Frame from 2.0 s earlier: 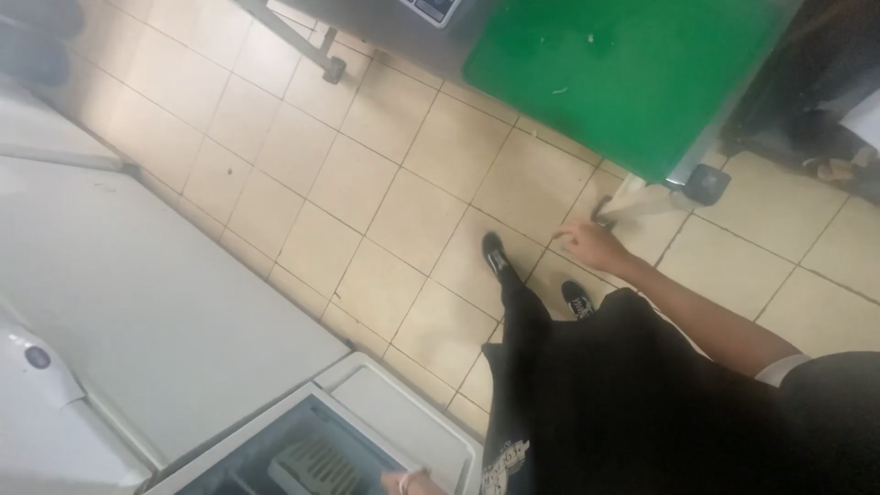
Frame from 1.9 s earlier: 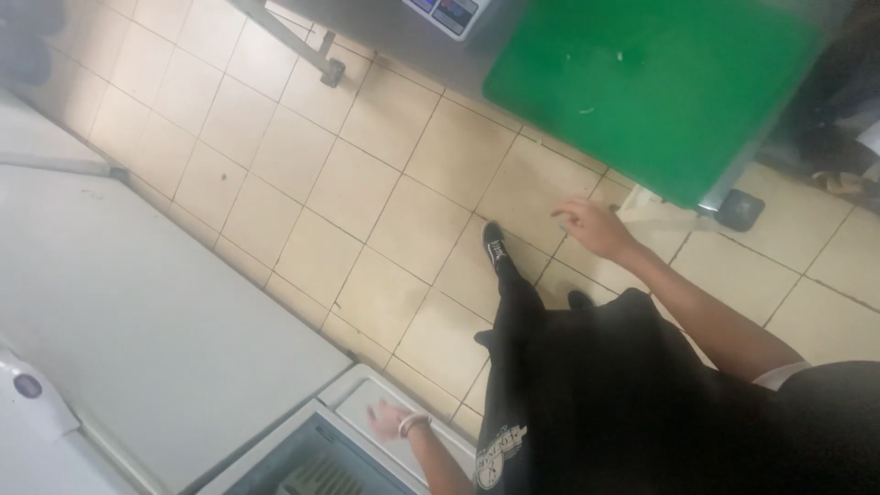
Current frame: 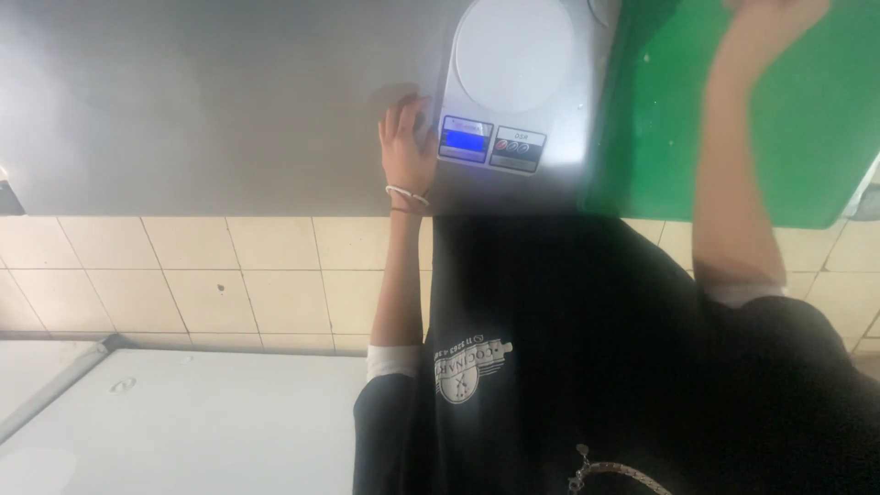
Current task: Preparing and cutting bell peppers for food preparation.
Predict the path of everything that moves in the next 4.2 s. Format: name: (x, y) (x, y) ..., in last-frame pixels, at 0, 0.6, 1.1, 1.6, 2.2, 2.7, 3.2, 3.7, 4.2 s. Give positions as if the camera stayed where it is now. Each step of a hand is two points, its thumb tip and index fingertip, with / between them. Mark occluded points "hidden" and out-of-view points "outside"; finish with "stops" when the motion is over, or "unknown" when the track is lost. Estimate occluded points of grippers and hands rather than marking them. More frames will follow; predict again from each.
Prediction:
white digital kitchen scale: (509, 80) (512, 72) (449, 75) (346, 60) (343, 68) stops
green bell pepper half: hidden hidden hidden hidden (776, 30) (871, 37) (861, 37) stops
small kitchen knife: hidden outside outside outside outside outside outside outside (499, 12)
left hand: (434, 129)/(428, 99) (489, 125)/(512, 87) (456, 127)/(468, 75) (389, 116)/(378, 59) (489, 41)/outside outside outside outside (638, 65)/(655, 11)
right hand: (736, 4)/outside (531, 169)/(512, 140) (513, 146)/(502, 101) unknown

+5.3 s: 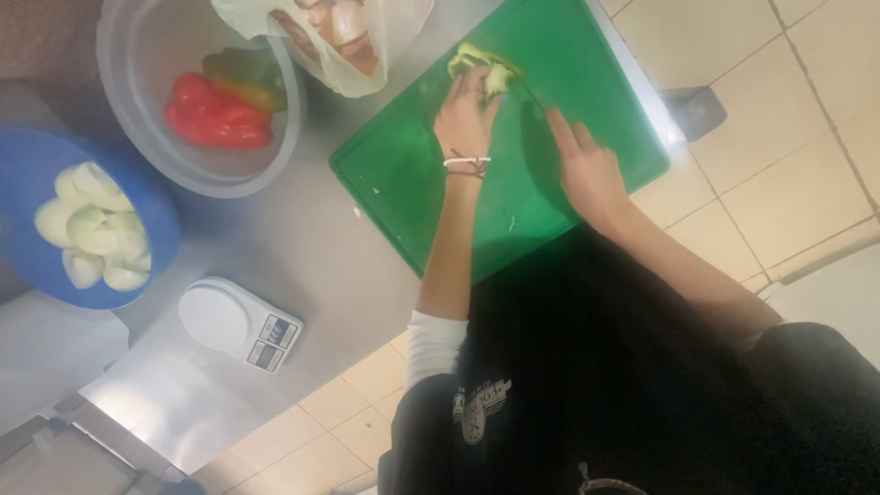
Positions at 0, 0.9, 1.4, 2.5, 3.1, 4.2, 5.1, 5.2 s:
green bell pepper half: (484, 67) (485, 66) (483, 79) (491, 97) (490, 102) (502, 113) stops
small kitchen knife: (540, 106) (530, 108) (521, 121) (522, 138) (550, 141) (532, 137) (544, 153) (537, 157)
left hand: (499, 98)/(486, 72) (490, 104)/(484, 79) (488, 105)/(475, 72) (403, 102)/(384, 89) (470, 124)/(477, 97) (497, 115)/(490, 117) unknown
right hand: (572, 156)/(555, 108) (552, 134)/(536, 103) (539, 134)/(518, 102) (557, 158)/(530, 134) (576, 166)/(557, 136) (560, 172)/(552, 141) (576, 186)/(561, 153) (567, 184)/(553, 152)

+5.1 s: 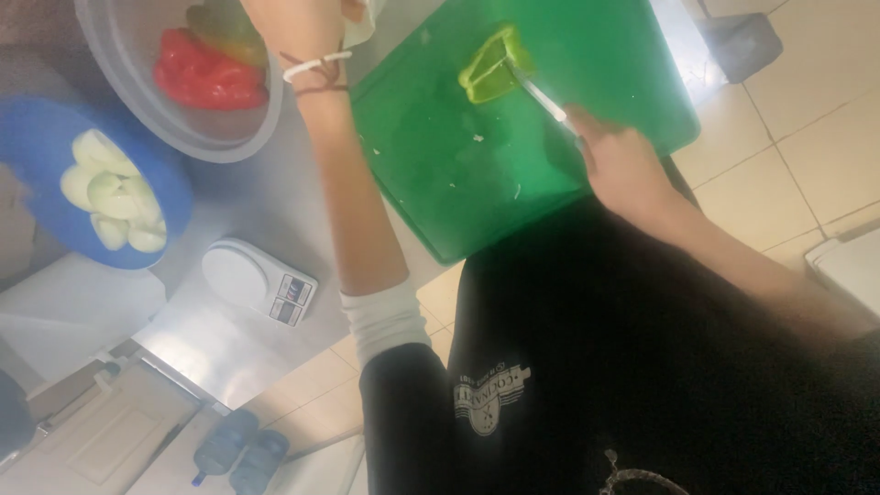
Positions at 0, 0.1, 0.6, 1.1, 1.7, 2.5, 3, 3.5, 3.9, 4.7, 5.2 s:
green bell pepper half: (496, 66) (496, 66) (500, 65) (499, 72) (494, 67) (384, 106) (173, 106) stops
small kitchen knife: (553, 109) (545, 114) (535, 131) (526, 148) (558, 120) (575, 93) (540, 105) (553, 95) (539, 98) (546, 99) (549, 90)
red bell pepper: (208, 76) (208, 76) (208, 76) (208, 76) (208, 76) (208, 76) (208, 76) (208, 76) (208, 76) (244, 97) (187, 129)
right hand: (583, 147)/(568, 109) (574, 145)/(559, 108) (555, 148)/(536, 118) (550, 158)/(529, 143) (591, 148)/(573, 122) (608, 130)/(589, 89) (579, 134)/(556, 101) (589, 127)/(570, 92) (579, 130)/(558, 97) (584, 131)/(566, 99) (584, 122)/(568, 89)

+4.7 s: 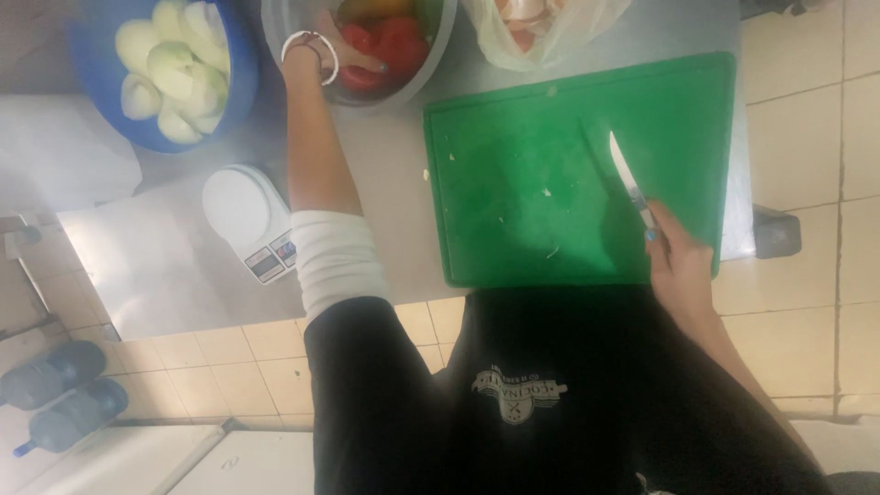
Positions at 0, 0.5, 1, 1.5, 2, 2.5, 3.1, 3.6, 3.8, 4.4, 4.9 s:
small kitchen knife: (635, 194) (644, 189) (567, 208) (534, 177) (523, 145) (582, 214) (579, 199) (572, 187) (574, 189) (571, 192) (578, 182)
red bell pepper: (382, 54) (374, 58) (541, 176) (532, 179) (532, 174) (533, 183) (539, 187) (541, 187) (546, 185) (550, 183) (552, 180)
left hand: (379, 54)/(334, 8) (357, 66)/(324, 55) (533, 191)/(518, 144) (521, 173)/(503, 156) (540, 167)/(525, 150) (524, 167)/(512, 147) (515, 190)/(503, 172) (521, 184)/(509, 164) (525, 186)/(512, 167) stops
right hand: (654, 234)/(653, 202) (660, 227)/(660, 195) (592, 235)/(587, 212) (561, 208)/(563, 178) (573, 193)/(578, 184) (604, 235)/(603, 215) (609, 225)/(601, 202) (595, 212)/(594, 200) (591, 209)/(601, 208) (592, 207)/(602, 208) (590, 197)/(604, 198)

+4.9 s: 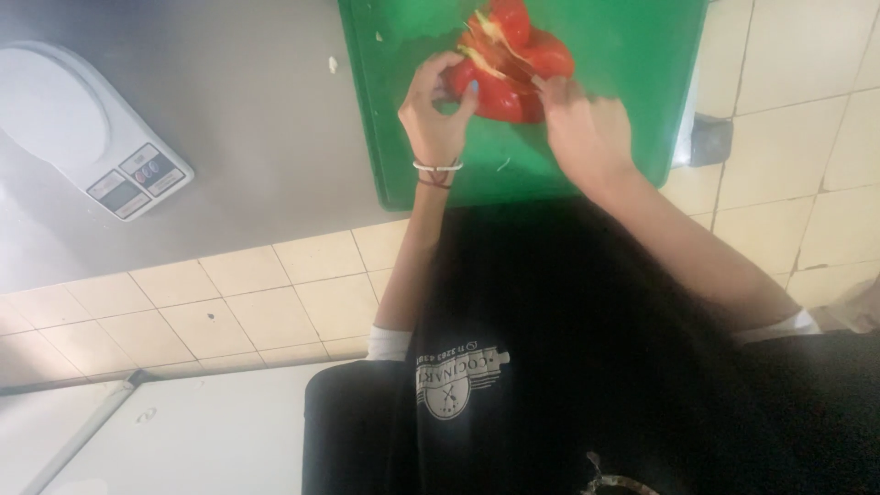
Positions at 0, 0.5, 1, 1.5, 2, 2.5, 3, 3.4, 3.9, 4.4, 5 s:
small kitchen knife: (531, 74) (550, 88) (592, 145) (567, 139) (516, 141) (521, 158) (518, 162) (525, 171) (527, 176) (515, 174) (502, 176)
red bell pepper: (507, 65) (490, 85) (465, 87) (451, 95) (448, 98) (454, 97) (454, 104) (459, 107) (465, 106) (457, 105) (439, 100)
red bell pepper half: hidden (526, 51) (560, 77) stops
left hand: (471, 83)/(454, 55) (462, 78)/(446, 53) (436, 97)/(419, 75) (430, 152)/(403, 132) (482, 142)/(459, 113) (486, 144)/(461, 125) (476, 151)/(461, 131) (474, 148)/(459, 135) (471, 143)/(458, 132) (482, 148)/(465, 128) (457, 128)/(437, 125)
right hand: (544, 94)/(559, 96) (578, 117)/(579, 102) (615, 166)/(619, 159) (595, 160)/(602, 163) (538, 169)/(544, 165) (542, 180)/(550, 168) (539, 182)/(551, 185) (546, 195)/(551, 180) (548, 187)/(547, 194) (536, 189)/(527, 205) (521, 189)/(515, 207)

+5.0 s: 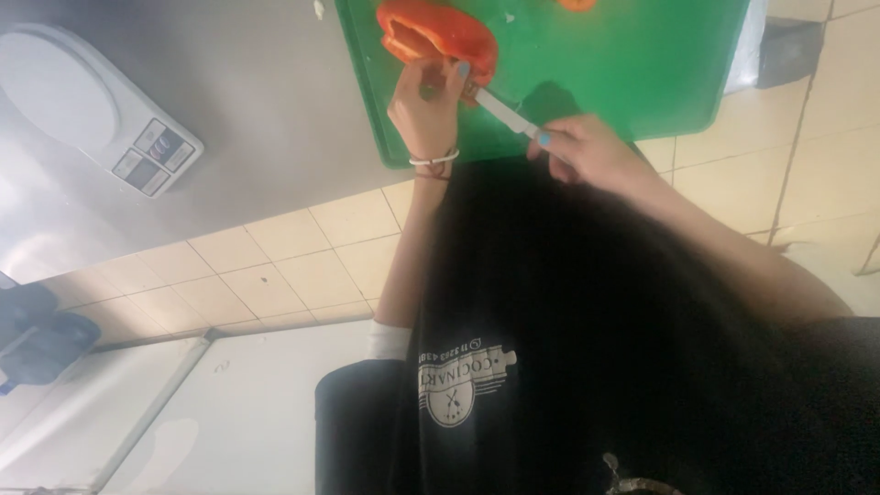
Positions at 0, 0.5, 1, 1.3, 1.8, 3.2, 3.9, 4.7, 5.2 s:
small kitchen knife: (517, 121) (536, 107) (563, 102) (533, 114) (545, 79) (548, 28) (545, 63) (529, 98) (505, 109)
red bell pepper: (439, 37) (442, 56) (435, 62) (435, 48) (462, 35) (466, 28) stops
left hand: (462, 68)/(440, 68) (388, 12)/(382, 1) outside (411, 68)/(412, 38) (453, 103)/(432, 69) (453, 89)/(437, 47) (452, 96)/(441, 53) (458, 106)/(438, 44) (461, 110)/(439, 48)
right hand: (539, 134)/(534, 156) (568, 127)/(567, 138) (595, 120)/(595, 112) (560, 137)/(566, 131) (570, 120)/(575, 111) (571, 45)/(578, 42) (573, 90)/(573, 83) (547, 105)/(539, 120) (531, 121)/(524, 133)

